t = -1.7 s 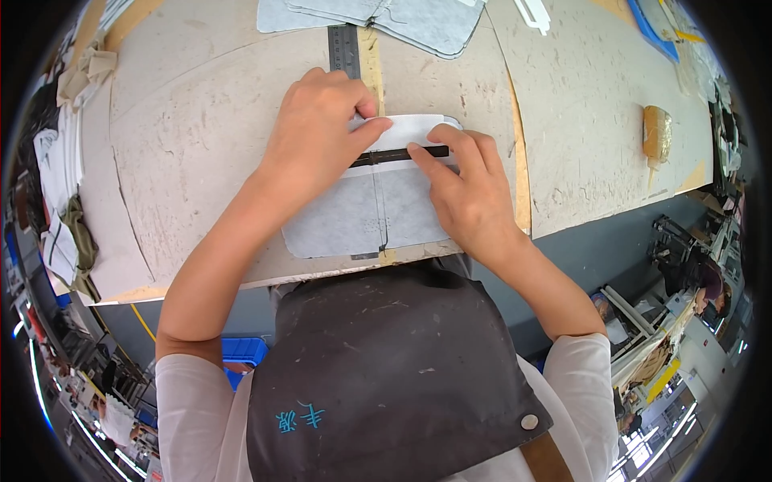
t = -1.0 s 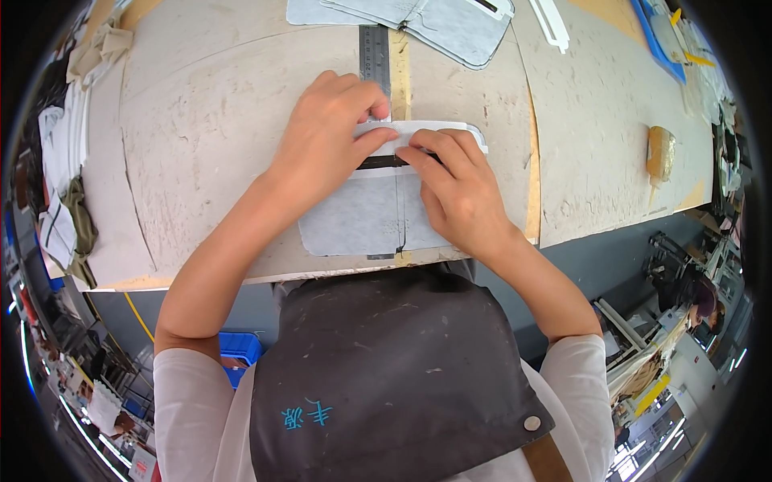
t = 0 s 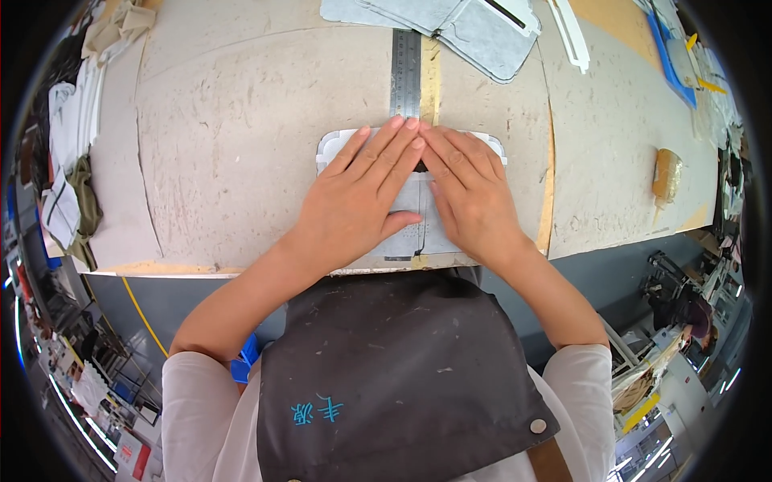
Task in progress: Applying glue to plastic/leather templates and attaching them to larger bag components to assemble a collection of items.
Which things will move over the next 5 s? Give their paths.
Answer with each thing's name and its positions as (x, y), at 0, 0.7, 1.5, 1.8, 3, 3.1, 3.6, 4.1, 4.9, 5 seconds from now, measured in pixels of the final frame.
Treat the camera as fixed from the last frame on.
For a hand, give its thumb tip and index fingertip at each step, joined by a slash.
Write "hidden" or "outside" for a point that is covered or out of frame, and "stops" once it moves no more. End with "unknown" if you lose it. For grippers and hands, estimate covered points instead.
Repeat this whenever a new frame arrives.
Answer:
black leather panel with grey backing and white slotted strip: (414, 193) (413, 195) (425, 184) (424, 182) (419, 193) (420, 193) (416, 194) (416, 196) (420, 181) (420, 179)
left hand: (407, 219)/(420, 144) (324, 246)/(335, 179) (440, 150)/(445, 113) (443, 164)/(437, 148) (480, 141)/(462, 149) (481, 136)/(459, 145) (481, 136)/(459, 145) (485, 142)/(461, 151) (326, 147)/(325, 152) (327, 146)/(326, 151)
right hand: (439, 184)/(426, 146) (470, 217)/(472, 161) (519, 172)/(519, 133) (510, 156)/(511, 126) (506, 172)/(504, 132) (499, 171)/(499, 131) (494, 171)/(492, 136) (492, 178)/(490, 139) (516, 152)/(513, 129) (517, 150)/(513, 129)

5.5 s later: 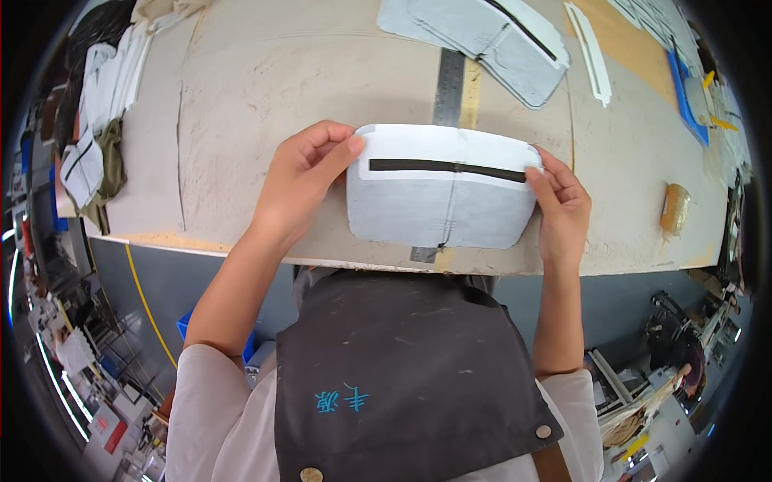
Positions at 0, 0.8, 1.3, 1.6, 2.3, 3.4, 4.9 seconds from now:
black leather panel with grey backing and white slotted strip: (445, 186) (470, 152) (449, 179) (448, 180) (449, 178) (390, 113) (348, 162)
left hand: (367, 143)/(366, 147) (325, 136)/(321, 116) (328, 211)/(359, 202) (338, 215)/(365, 202) (406, 200)/(440, 187) (348, 83)/(355, 89) (329, 192)/(330, 147)
right hand: (529, 168)/(531, 148) (560, 214)/(568, 195) (514, 252)/(510, 224) (514, 256)/(512, 226) (465, 252)/(453, 223) (532, 216)/(524, 187) (392, 156)/(355, 132)

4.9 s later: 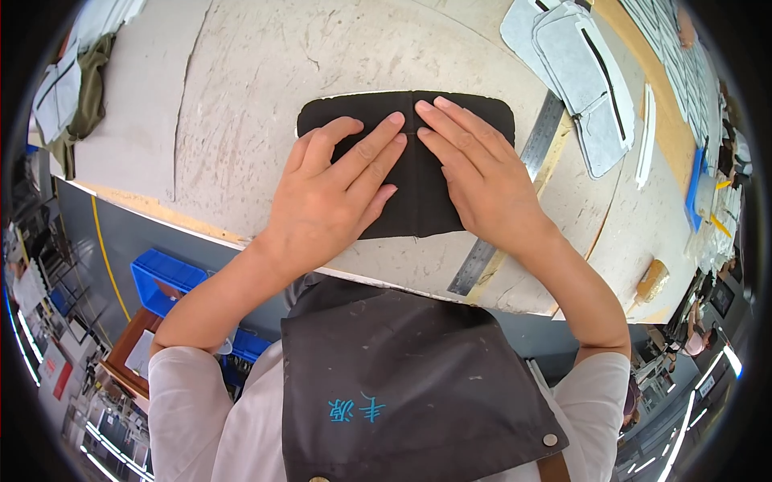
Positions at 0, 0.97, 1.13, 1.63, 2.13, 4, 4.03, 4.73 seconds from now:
black leather panel with grey backing and white slotted strip: (408, 163) (411, 164) (410, 164) (408, 156) (422, 170) (409, 189) (411, 191) (488, 236)
left hand: (372, 187)/(394, 140) (368, 149)/(405, 115) (366, 146)/(403, 115) (314, 147)/(311, 92) (350, 153)/(330, 80) (468, 161)/(469, 146) (458, 177)/(460, 163) (529, 247)/(538, 238)
right hand: (454, 171)/(428, 133) (448, 188)/(417, 162) (448, 189)/(417, 161) (398, 225)/(408, 166) (341, 254)/(416, 149) (507, 182)/(488, 178) (509, 184)/(490, 178) (551, 242)/(539, 236)

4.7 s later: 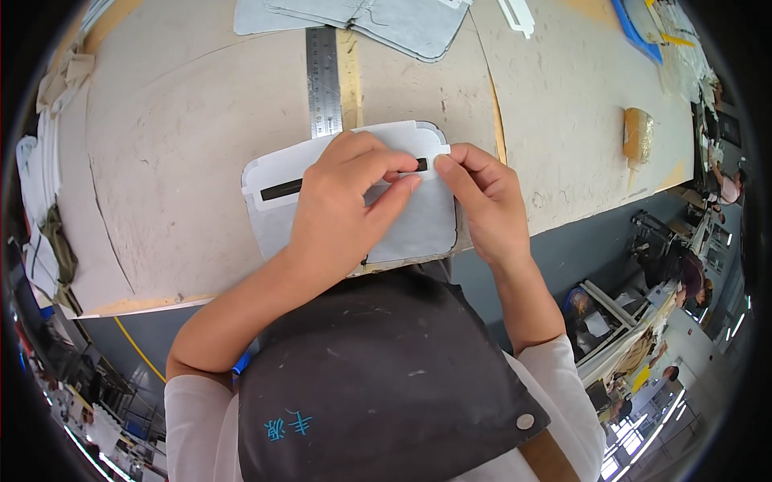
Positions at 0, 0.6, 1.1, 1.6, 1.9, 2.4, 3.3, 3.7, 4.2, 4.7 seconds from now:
black leather panel with grey backing and white slotted strip: (352, 198) (349, 192) (347, 192) (346, 197) (347, 200) (348, 200) (350, 195) (347, 203) (340, 196) (336, 199)
left hand: (407, 181)/(409, 166) (392, 175)/(408, 160) (391, 175)/(408, 160) (382, 183)/(407, 162) (379, 189)/(407, 164) (389, 200)/(417, 168) (382, 180)/(402, 148) (405, 150)/(407, 131) (385, 175)/(390, 160) (377, 177)/(370, 169)
right hand: (440, 160)/(426, 163) (428, 173)/(438, 161) (418, 171)/(434, 162) (430, 168)/(438, 164) (434, 169)/(442, 166) (435, 165)/(443, 163) (443, 162)/(449, 144) (435, 164)/(440, 150) (415, 180)/(417, 173) (400, 176)/(403, 174)

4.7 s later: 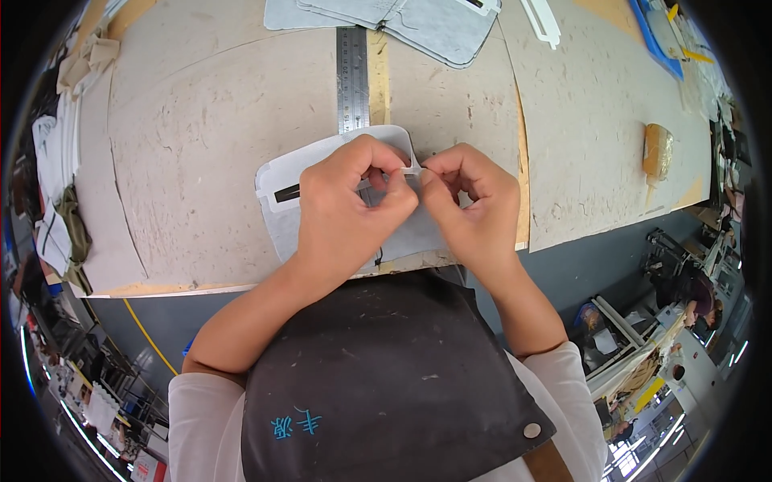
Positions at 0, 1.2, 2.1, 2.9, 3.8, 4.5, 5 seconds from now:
left hand: (401, 179)/(394, 171) (411, 207)/(420, 138) (400, 217)/(426, 190) (400, 211)/(427, 187) (394, 203)/(411, 182) (387, 195)/(408, 179) (383, 194)/(408, 180)
right hand: (423, 179)/(427, 177) (451, 147)/(462, 151) (453, 154)/(458, 145) (453, 142)/(456, 143) (458, 141)/(459, 136) (446, 142)/(450, 138) (445, 143)/(450, 142)

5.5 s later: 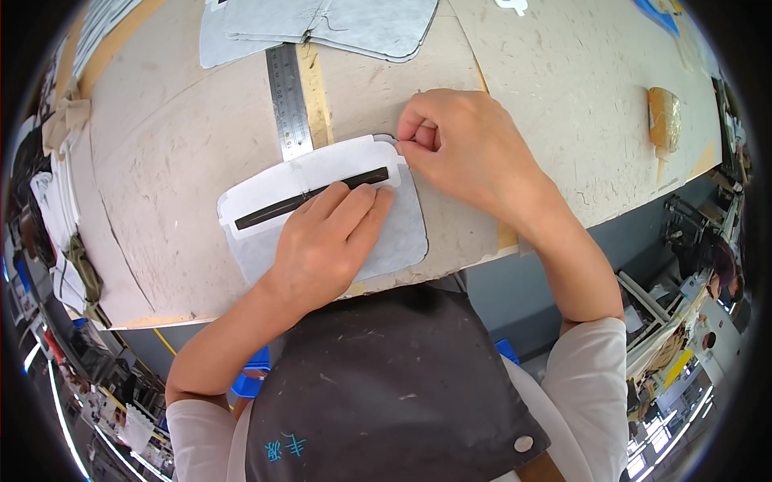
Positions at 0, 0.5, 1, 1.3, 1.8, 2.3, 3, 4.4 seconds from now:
black leather panel with grey backing and white slotted strip: (326, 214) (327, 213) (328, 214) (328, 215) (328, 214) (328, 215) (329, 216) (338, 237)
left hand: (361, 226)/(378, 189) (366, 223)/(384, 190) (366, 215)/(387, 191) (365, 210)/(388, 185) (354, 195)/(388, 160) (347, 200)/(379, 172) (344, 217)/(373, 188) (368, 175)/(369, 168)
right hand: (415, 143)/(419, 139) (425, 137)/(422, 131) (436, 189)/(412, 163) (442, 207)/(419, 170) (444, 216)/(416, 179) (444, 206)/(417, 170) (441, 214)/(402, 183) (415, 193)/(404, 163)

